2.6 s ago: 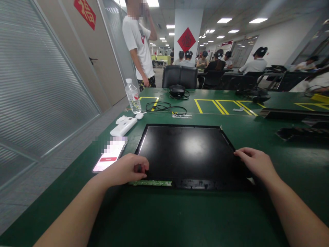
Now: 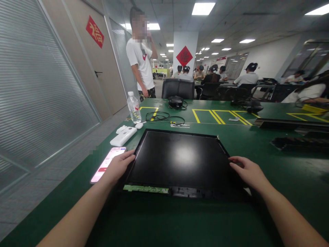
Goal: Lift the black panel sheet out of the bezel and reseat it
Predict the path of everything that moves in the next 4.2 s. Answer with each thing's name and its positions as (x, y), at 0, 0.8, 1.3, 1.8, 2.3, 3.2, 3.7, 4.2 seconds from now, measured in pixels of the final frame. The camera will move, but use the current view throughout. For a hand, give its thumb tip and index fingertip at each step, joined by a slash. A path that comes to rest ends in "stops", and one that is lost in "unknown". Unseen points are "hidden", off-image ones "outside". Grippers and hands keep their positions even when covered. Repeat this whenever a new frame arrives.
black panel sheet: (182, 156) (182, 156) (181, 156) (182, 156) (183, 153) (207, 149) (232, 147) (255, 146)
left hand: (135, 154)/(137, 152) (144, 158)/(139, 148) (142, 152)/(144, 150) (148, 158)/(146, 153) (144, 156)/(145, 148) (135, 148)/(145, 149) (148, 169)/(148, 157) (148, 170)/(148, 158)
right hand: (230, 163)/(228, 161) (230, 163)/(227, 162) (229, 163)/(227, 162) (229, 163)/(226, 162) (230, 159)/(230, 156) (253, 157)/(254, 160) unknown

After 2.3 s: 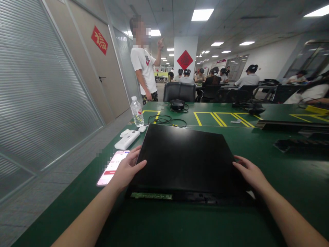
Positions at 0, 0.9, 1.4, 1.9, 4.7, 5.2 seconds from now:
black panel sheet: (186, 156) (209, 152) (233, 150) (257, 148) (231, 145) (209, 151)
left hand: (148, 159)/(148, 151) (140, 151)/(148, 152) (151, 172)/(152, 160) (152, 173)/(151, 161) (147, 157)/(149, 154) (139, 153)/(148, 150)
right hand: (233, 162)/(232, 159) (256, 159)/(257, 163) unknown

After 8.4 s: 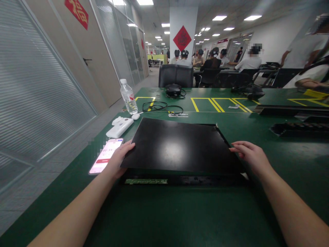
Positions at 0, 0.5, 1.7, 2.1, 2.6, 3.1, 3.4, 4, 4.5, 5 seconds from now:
right hand: (233, 145)/(232, 145) (229, 148)/(229, 149) (228, 149)/(228, 152) (229, 149)/(228, 152) (229, 149)/(228, 152) (229, 149)/(228, 153) (229, 149)/(228, 152) (229, 149)/(228, 152) (229, 149)/(227, 152) (228, 151)/(224, 150)

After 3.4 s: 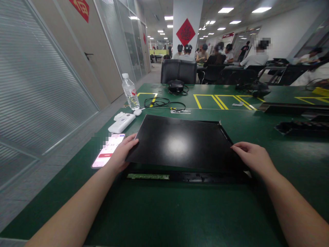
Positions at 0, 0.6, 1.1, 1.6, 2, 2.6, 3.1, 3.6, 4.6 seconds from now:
left hand: (140, 140)/(142, 134) (142, 140)/(144, 135) (142, 140)/(144, 135) (142, 141)/(144, 135) (142, 141)/(144, 135) (141, 141)/(143, 137) (140, 141)/(142, 137) (141, 141)/(142, 139) (142, 144)/(143, 141)
right hand: (232, 146)/(231, 150) (233, 146)/(231, 150) (232, 147)/(230, 150) (231, 148)/(227, 147) (233, 146)/(231, 142) (232, 148)/(228, 146) (233, 148)/(231, 149) stops

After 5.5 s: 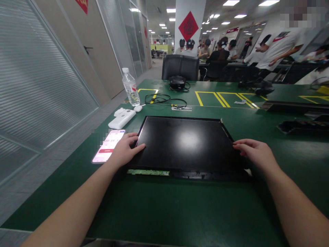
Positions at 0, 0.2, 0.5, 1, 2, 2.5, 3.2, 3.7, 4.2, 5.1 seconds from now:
left hand: (146, 144)/(142, 142) (146, 144)/(141, 143) (146, 145)/(142, 142) (146, 145)/(141, 142) (146, 145)/(141, 142) (147, 146)/(142, 142) (146, 146)/(142, 142) (147, 153)/(146, 142) (140, 167)/(146, 145) (140, 165)/(147, 147)

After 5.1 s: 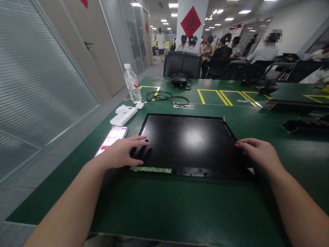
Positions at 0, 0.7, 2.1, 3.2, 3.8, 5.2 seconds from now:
left hand: (142, 162)/(149, 145) (139, 142)/(141, 137) (139, 143)/(144, 138) (139, 142)/(144, 139) (138, 141)/(144, 138) (137, 141)/(139, 129)

